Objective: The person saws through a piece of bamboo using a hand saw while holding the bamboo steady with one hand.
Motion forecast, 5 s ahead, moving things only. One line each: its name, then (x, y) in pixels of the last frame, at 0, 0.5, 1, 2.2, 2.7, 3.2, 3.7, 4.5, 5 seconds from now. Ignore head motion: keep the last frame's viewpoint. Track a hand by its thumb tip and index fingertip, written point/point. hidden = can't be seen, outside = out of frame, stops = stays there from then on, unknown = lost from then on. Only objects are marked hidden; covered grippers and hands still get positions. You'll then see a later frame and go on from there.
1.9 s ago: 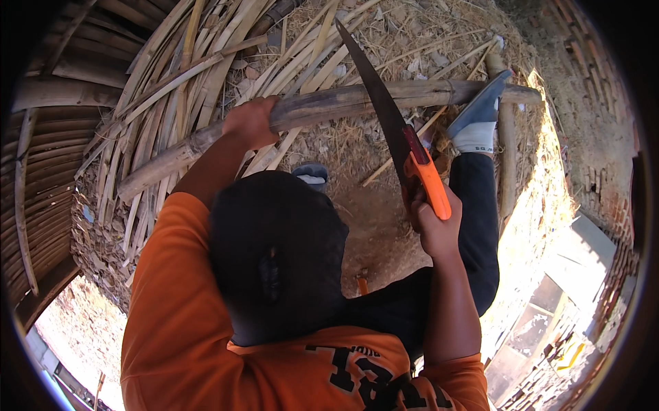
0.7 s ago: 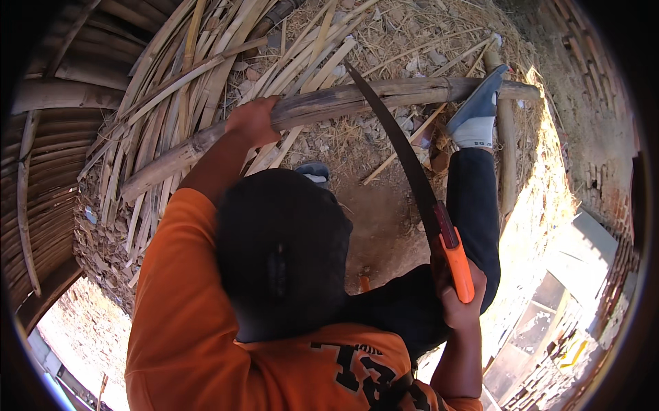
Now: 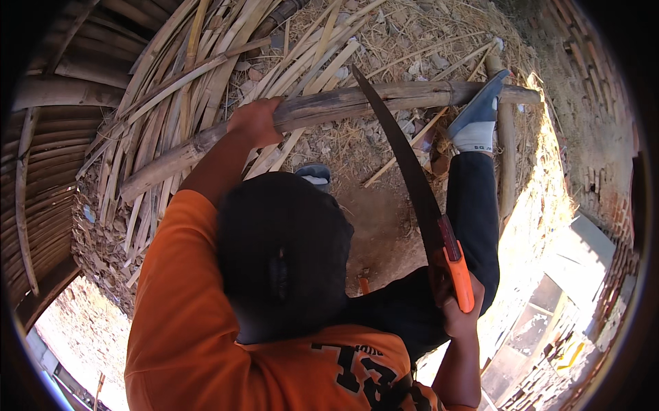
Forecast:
hand saw with orange handle: (429, 206) (397, 157) (404, 172) (470, 196) (399, 141) (414, 165) (430, 216) (424, 192) (408, 136)
right hand: (432, 280)/(430, 264) (413, 242)/(412, 231) (424, 255)/(422, 243) (475, 316)/(476, 294) (415, 216)/(413, 200) (436, 248)/(432, 240) (444, 300)/(444, 292) (445, 277)/(443, 271) (424, 214)/(425, 209)

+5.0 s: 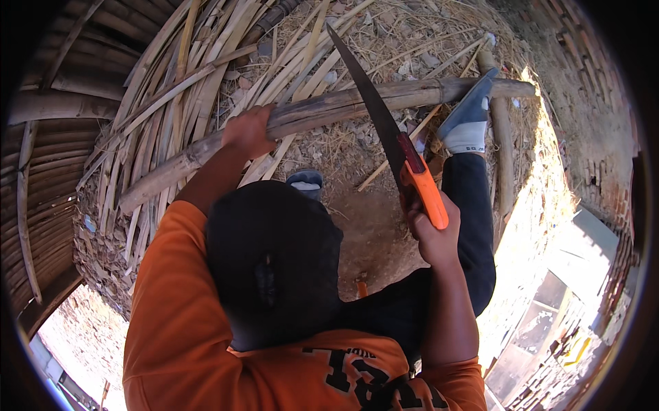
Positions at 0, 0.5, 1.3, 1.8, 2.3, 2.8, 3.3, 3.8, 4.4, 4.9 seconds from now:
hand saw with orange handle: (394, 137) (393, 155) (437, 211) (441, 208) (385, 136) (422, 207) (396, 179) (411, 215) (428, 226) (426, 213)
right hand: (414, 216)/(415, 211) (413, 227)/(411, 218) (456, 297)/(449, 287) (457, 298)/(459, 277) (407, 213)/(404, 203) (441, 283)/(436, 264) (422, 265)/(419, 257) (436, 298)/(433, 289) (441, 304)/(438, 287) (450, 293)/(443, 278)

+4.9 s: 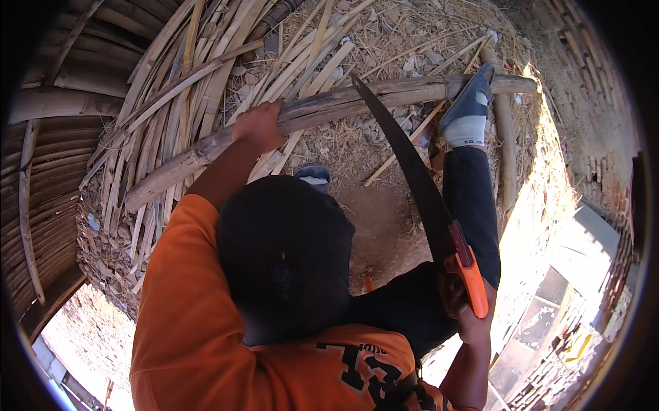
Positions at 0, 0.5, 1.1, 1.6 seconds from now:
hand saw with orange handle: (436, 211) (436, 223) (424, 183) (396, 159)
right hand: (458, 288)/(452, 274) (453, 319)/(457, 309) (440, 268)/(442, 260) (416, 233)/(415, 220)

